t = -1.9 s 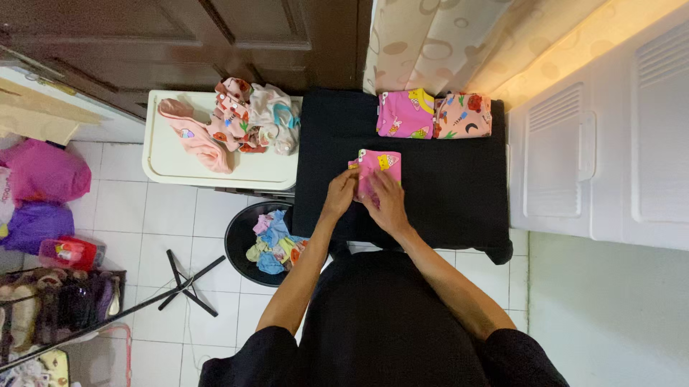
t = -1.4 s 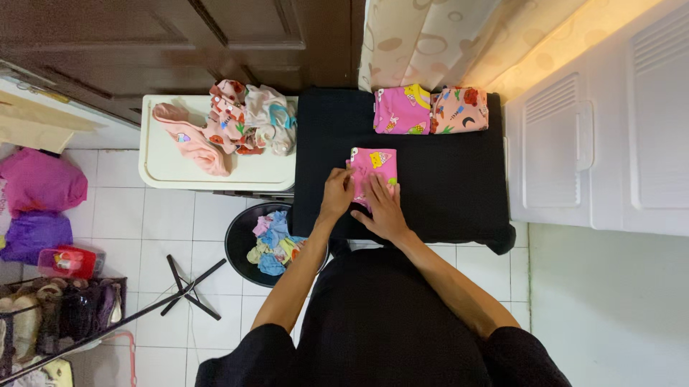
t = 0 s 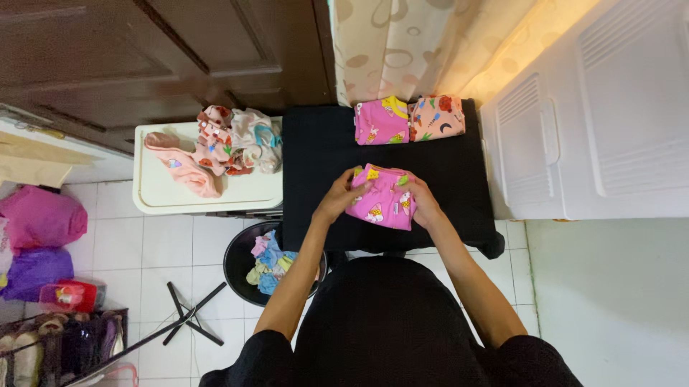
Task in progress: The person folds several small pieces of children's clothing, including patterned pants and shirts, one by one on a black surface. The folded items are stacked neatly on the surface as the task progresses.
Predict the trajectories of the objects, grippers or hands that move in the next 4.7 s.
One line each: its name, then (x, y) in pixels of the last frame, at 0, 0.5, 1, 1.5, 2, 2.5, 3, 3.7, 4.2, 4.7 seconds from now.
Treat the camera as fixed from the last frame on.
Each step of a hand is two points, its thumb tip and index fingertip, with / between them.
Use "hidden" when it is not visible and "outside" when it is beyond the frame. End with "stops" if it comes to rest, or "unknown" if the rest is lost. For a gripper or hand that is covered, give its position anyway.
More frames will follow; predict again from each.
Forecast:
pink cartoon-print pants: (382, 197) (390, 200) (423, 161) (451, 109) (459, 102) (457, 106) (443, 105) stops
left hand: (369, 185)/(361, 170) (375, 182)/(369, 173) (404, 159)/(410, 154) (437, 119)/(435, 93) (449, 106)/(448, 91) (454, 116)/(452, 91) (433, 144)/(421, 119) (320, 212)/(292, 193) (254, 270)/(227, 253) (241, 278)/(214, 260)
right hand: (400, 188)/(391, 171) (401, 187)/(414, 173) (441, 160)/(455, 141) (468, 104)/(480, 88) (471, 100)/(484, 78) (452, 115)/(462, 94) (447, 143)/(460, 116) (353, 208)/(348, 173) (297, 254)/(288, 220) (286, 264)/(273, 232)

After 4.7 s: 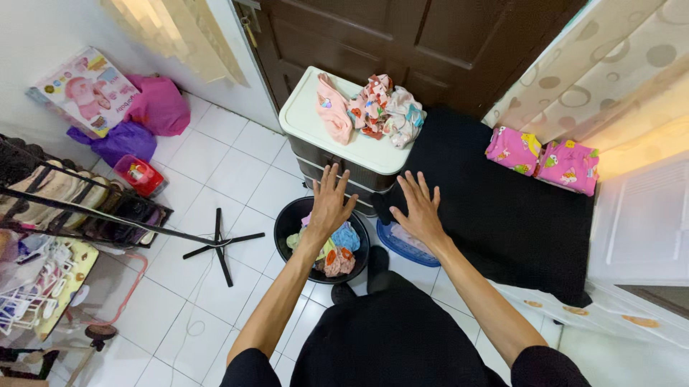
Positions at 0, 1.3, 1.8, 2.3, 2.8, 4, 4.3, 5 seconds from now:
peach ice cream pants: (334, 110) (334, 110) (321, 96) (335, 95) (368, 74) (489, 201) (530, 214) (542, 207)
left hand: (356, 198)/(347, 171) (350, 140)/(347, 128) (318, 121)/(319, 114) (319, 66)/(325, 55) (321, 63)/(320, 54) (518, 187)/(520, 175) (553, 179)/(557, 173) (585, 175)/(580, 172)
right hand: (392, 210)/(400, 178) (367, 132)/(362, 106) (365, 135)/(362, 111) (338, 98)/(353, 69) (407, 61)/(405, 56) (505, 198)/(529, 171) (548, 210)/(560, 194) (579, 242)/(582, 233)

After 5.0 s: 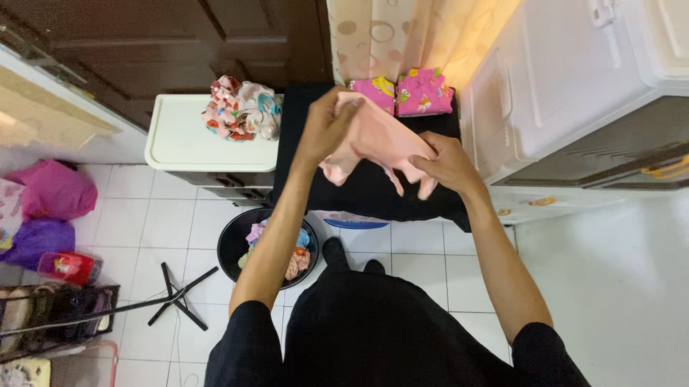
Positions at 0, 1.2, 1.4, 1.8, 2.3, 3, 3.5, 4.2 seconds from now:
peach ice cream pants: (377, 142) (349, 146) (352, 144) (352, 150) (350, 144) (354, 150) (352, 146) (358, 139)
left hand: (358, 103)/(359, 102) (300, 107)/(295, 109) (305, 114)/(297, 106) (306, 120)/(303, 114) (309, 170)/(295, 165) (300, 168)/(292, 166) (294, 175)/(298, 162) (303, 143)/(302, 143)
right hand: (413, 160)/(415, 150) (418, 131)/(429, 129) (422, 127)/(434, 126) (418, 135)/(419, 130) (377, 189)/(380, 172) (410, 178)/(417, 169) (400, 196)/(398, 189) (423, 153)/(423, 151)

